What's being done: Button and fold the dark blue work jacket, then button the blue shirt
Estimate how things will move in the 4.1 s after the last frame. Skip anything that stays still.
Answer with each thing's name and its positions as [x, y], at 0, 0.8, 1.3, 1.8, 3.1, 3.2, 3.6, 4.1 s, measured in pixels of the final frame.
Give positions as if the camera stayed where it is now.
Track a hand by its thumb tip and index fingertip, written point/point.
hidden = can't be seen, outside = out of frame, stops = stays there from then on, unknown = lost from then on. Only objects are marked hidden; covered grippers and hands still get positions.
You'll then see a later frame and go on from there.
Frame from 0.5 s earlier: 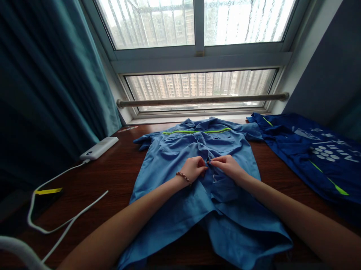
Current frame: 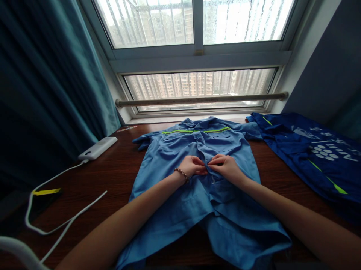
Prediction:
left hand: [210, 169]/[205, 166] [211, 163]/[204, 162] [207, 161]/[202, 160] unknown
right hand: [210, 166]/[207, 165] [208, 167]/[209, 166] [206, 169]/[207, 163] [205, 168]/[209, 165] [206, 163]/[212, 169] [206, 163]/[214, 170] [207, 161]/[215, 170] [207, 173]/[208, 168]

